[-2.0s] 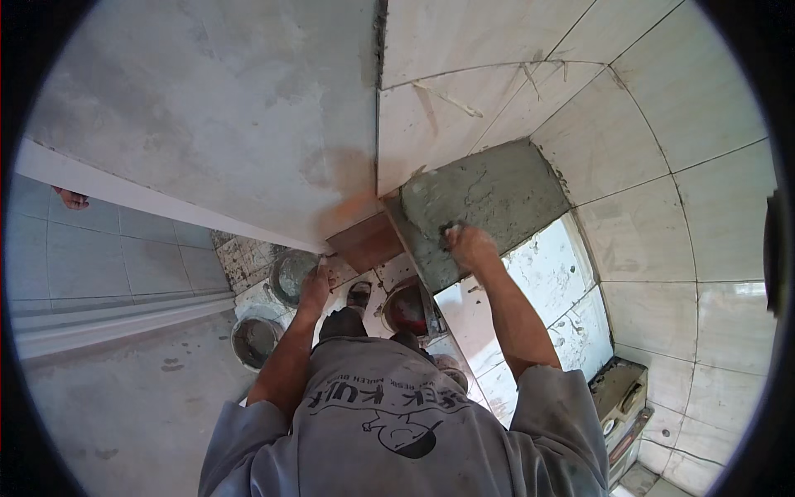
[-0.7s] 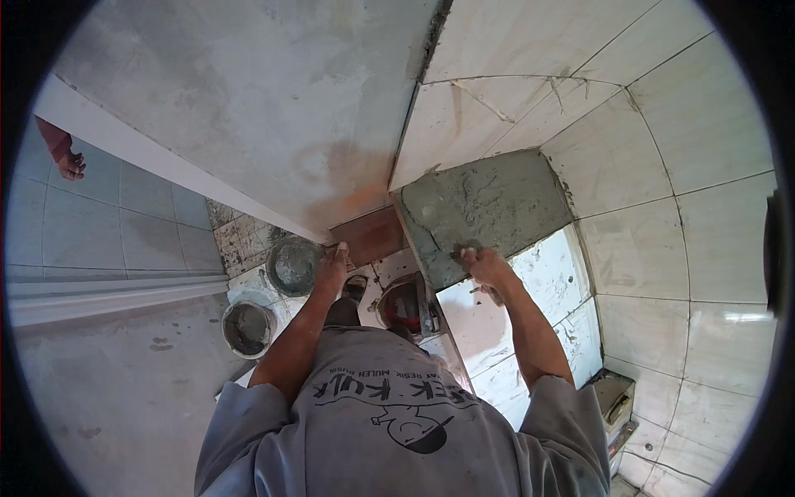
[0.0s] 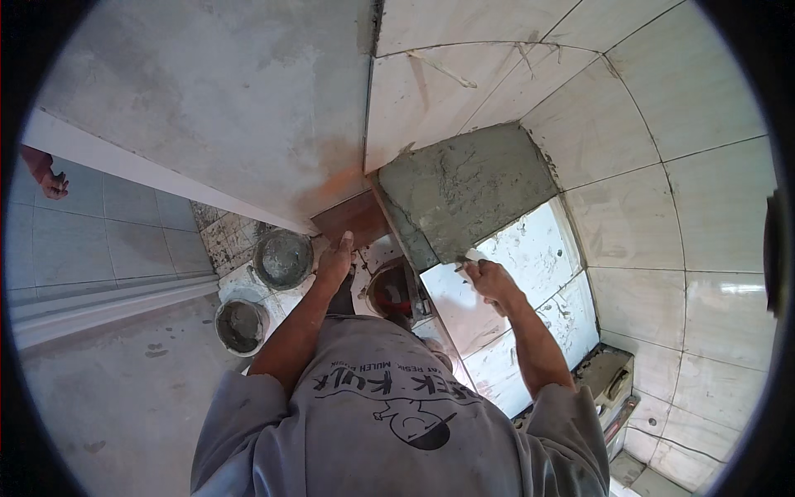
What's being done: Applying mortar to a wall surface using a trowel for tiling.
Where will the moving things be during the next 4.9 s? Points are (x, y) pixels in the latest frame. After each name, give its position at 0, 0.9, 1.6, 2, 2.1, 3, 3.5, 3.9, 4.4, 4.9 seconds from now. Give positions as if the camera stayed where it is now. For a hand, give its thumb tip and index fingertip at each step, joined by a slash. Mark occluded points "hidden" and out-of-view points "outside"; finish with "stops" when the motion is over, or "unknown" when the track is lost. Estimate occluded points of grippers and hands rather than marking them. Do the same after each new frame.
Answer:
steel trowel with wooden handle: (452, 252) (479, 211) (486, 184) (435, 193) (435, 196) (492, 173) (436, 227) (497, 203) (479, 197) (416, 211)
left hand: (346, 231)/(350, 239) (326, 233)/(332, 241) (324, 240)/(320, 240) (322, 235)/(329, 243) (331, 229)/(333, 237) (306, 246)/(304, 251) (326, 241)/(324, 248) (312, 243)/(310, 250) (324, 242)/(320, 251) (300, 237)/(302, 243)
right hand: (468, 264)/(477, 275) (481, 223)/(492, 233) (496, 192)/(502, 204) (449, 206)/(454, 231) (443, 211)/(450, 234) (495, 185)/(489, 202) (447, 244)/(459, 253) (502, 213)/(505, 227) (490, 206)/(496, 218) (422, 221)/(428, 248)

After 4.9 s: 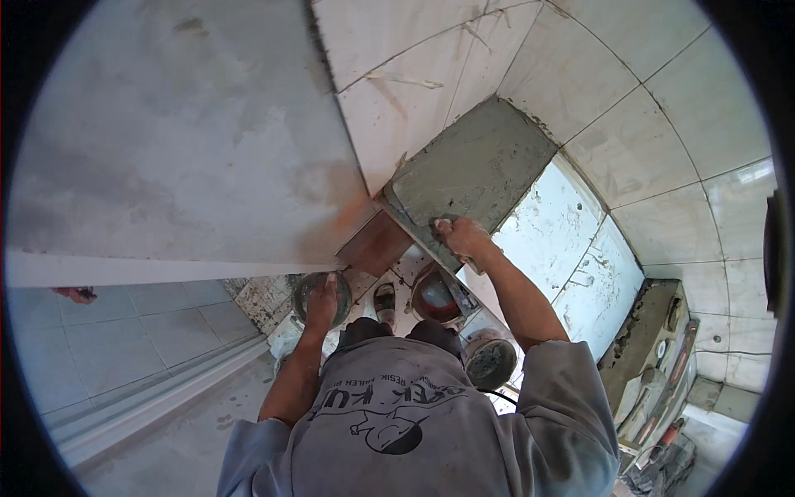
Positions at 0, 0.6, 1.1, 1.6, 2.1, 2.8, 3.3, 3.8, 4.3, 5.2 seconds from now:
steel trowel with wooden handle: (430, 216) (464, 218) (390, 274) (341, 290) (345, 297) (340, 303) (328, 313) (322, 335) (446, 228) (487, 137)
left hand: (330, 277)/(334, 282) (309, 311)/(319, 312) (347, 342)/(357, 340) (361, 367)/(375, 366) (386, 363)/(391, 361) (382, 357)/(389, 356) (371, 372)/(378, 369) (301, 372)/(310, 371) (270, 329)/(281, 331) (349, 273)/(347, 271)
right hand: (439, 225)/(454, 247) (471, 228)/(483, 246) (417, 304)/(432, 285) (356, 291)/(358, 283) (357, 295)/(358, 290) (353, 308)/(353, 303) (341, 322)/(343, 318) (346, 362)/(348, 359) (438, 263)/(439, 259) (474, 155)/(488, 159)

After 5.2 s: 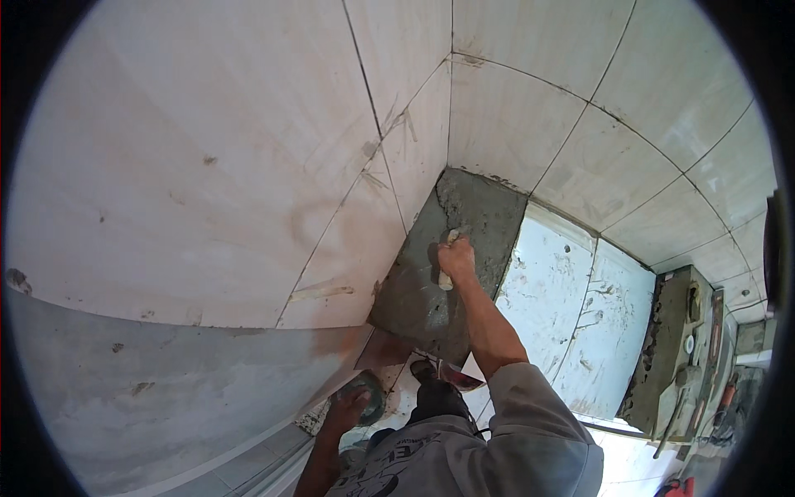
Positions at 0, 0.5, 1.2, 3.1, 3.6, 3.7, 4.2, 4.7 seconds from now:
steel trowel with wooden handle: (453, 221) (479, 216) (441, 195) (456, 226) (458, 242) (471, 214) (468, 208) (439, 280)
left hand: (366, 397)/(365, 391) (361, 386)/(358, 377) (348, 387)/(343, 373) (344, 390)/(340, 379) (344, 388)/(338, 377) (343, 389)/(339, 378) (347, 390)/(340, 377) (343, 384)/(338, 374)
right hand: (446, 246)/(462, 241) (475, 233)/(480, 240) (431, 206)/(428, 209) (492, 238)/(491, 235) (479, 254)/(480, 253) (495, 227)/(496, 226) (497, 221)/(495, 216) (459, 301)/(457, 295)

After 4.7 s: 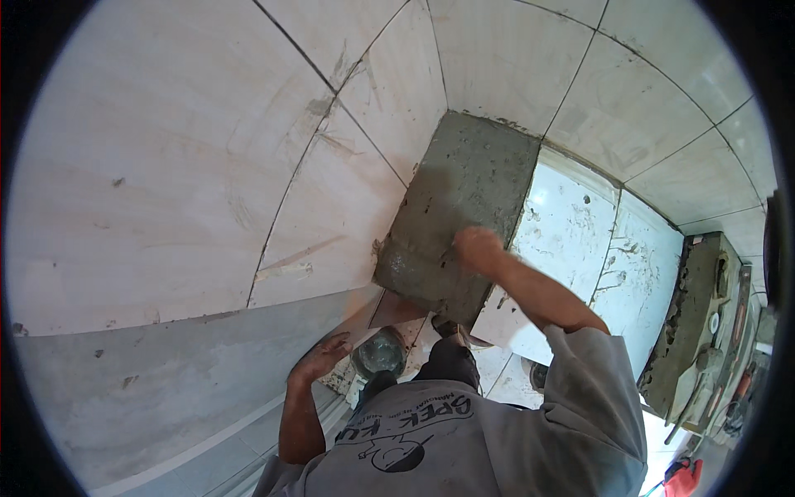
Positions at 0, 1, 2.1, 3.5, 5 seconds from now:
steel trowel with wooden handle: (445, 234) (459, 197) (436, 235) (404, 371) (394, 346)
left hand: (349, 347)/(346, 337) (350, 350)/(346, 336) (350, 344)/(349, 329) (372, 448)/(380, 442) (448, 400)/(455, 393)
right hand: (467, 256)/(466, 250) (485, 212)/(488, 204) (462, 254)/(464, 249) (424, 378)/(423, 361) (406, 353)/(408, 346)

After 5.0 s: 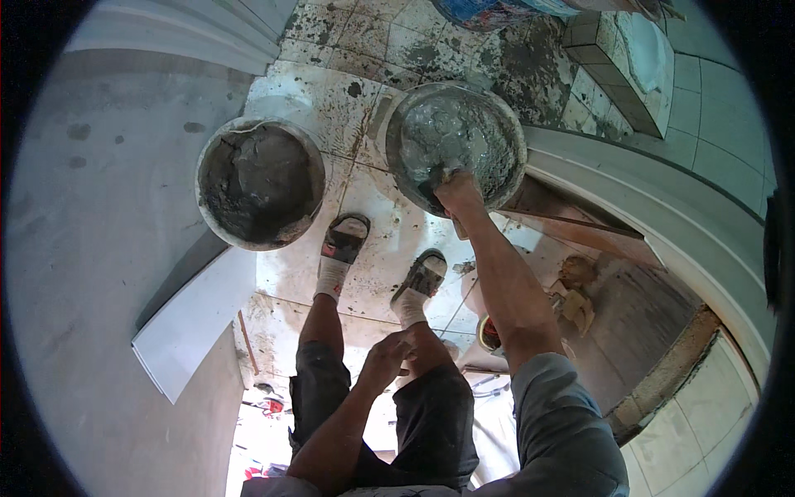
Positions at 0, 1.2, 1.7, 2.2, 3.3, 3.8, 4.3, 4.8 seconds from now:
steel trowel with wooden handle: (443, 164) (454, 176) (600, 345) (676, 411) (674, 390) (674, 372) stops
left hand: (408, 339)/(411, 334) (361, 324)/(364, 314) (365, 319)/(362, 319) (577, 373)/(542, 347) (655, 418)/(649, 395) (655, 416)/(649, 392) (643, 413)/(633, 391) (639, 410)/(634, 387)
right hand: (437, 193)/(445, 191) (450, 239)/(451, 221) (543, 426)/(540, 398) (641, 440)/(642, 432) (660, 406)/(653, 404) (666, 387)/(658, 386) (671, 387)/(659, 386) (674, 379)/(667, 380)

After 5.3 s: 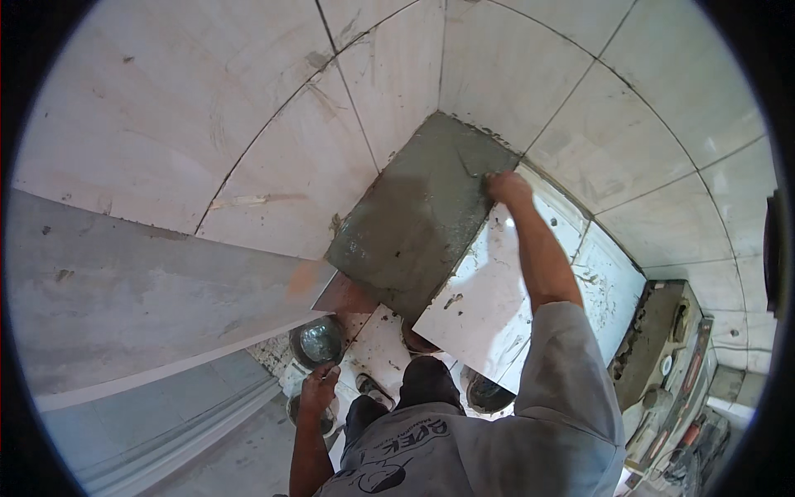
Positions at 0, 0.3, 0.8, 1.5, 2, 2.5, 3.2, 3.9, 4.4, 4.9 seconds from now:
steel trowel with wooden handle: (479, 166) (454, 188) (464, 200) (435, 151) (451, 164) (477, 173) (495, 182) (427, 201) (427, 185) (495, 184)
left hand: (336, 370)/(334, 367) (348, 352)/(347, 347) (325, 299)/(324, 292) (320, 304)/(321, 297) (318, 308)/(318, 307) (320, 305)/(321, 303) (317, 315)/(319, 313) (329, 314)/(330, 312) (324, 321)/(324, 321) (322, 306)/(322, 305)
right hand: (488, 180)/(495, 184) (449, 213)/(462, 221) (438, 202)/(447, 216) (419, 155)/(422, 163) (434, 168)/(438, 175) (460, 181)/(465, 191) (478, 186)/(478, 194) (420, 224)/(422, 235) (417, 202)/(421, 213) (465, 193)/(461, 201)

